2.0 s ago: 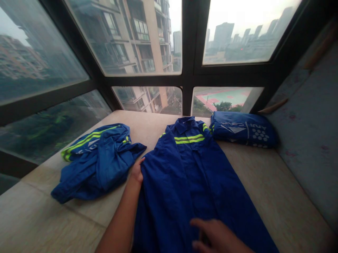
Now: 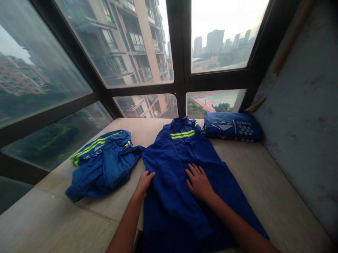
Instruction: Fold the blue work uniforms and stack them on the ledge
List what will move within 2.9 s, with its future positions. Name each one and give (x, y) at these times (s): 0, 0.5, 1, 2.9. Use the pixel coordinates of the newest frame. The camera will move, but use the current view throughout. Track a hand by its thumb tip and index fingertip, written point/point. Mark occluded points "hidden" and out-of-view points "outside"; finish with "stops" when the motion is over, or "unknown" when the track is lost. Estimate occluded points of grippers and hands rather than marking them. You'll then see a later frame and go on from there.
left hand: (158, 174)/(156, 172) (161, 200)/(157, 194) (155, 220)/(147, 206) (147, 234)/(145, 224)
right hand: (188, 180)/(185, 170) (189, 209)/(191, 192) (175, 237)/(170, 217) (170, 246)/(166, 229)

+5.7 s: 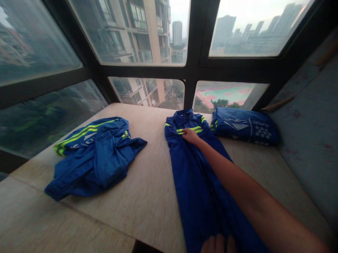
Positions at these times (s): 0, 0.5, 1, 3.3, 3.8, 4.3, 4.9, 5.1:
blue work jacket with neon stripes: (202, 179) (203, 180) (205, 179) (204, 183) (203, 189) (203, 188) (194, 176) (194, 173)
right hand: (183, 137)/(180, 133) (181, 138)/(178, 134) (176, 141)/(172, 139) unknown

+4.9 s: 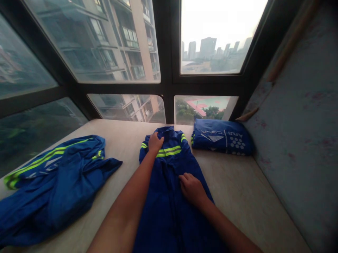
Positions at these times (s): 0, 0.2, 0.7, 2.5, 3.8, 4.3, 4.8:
blue work jacket with neon stripes: (172, 200) (172, 196) (170, 196) (177, 222) (171, 225) (171, 199) (171, 201)
left hand: (162, 137)/(159, 134) (166, 136)/(167, 134) (178, 147)/(178, 141) (192, 242)/(195, 213) unknown
right hand: (182, 182)/(178, 179) (183, 182)/(178, 180) (184, 183)/(179, 180) outside (182, 219)/(181, 195) (208, 185)/(206, 180) (200, 181)/(196, 170)

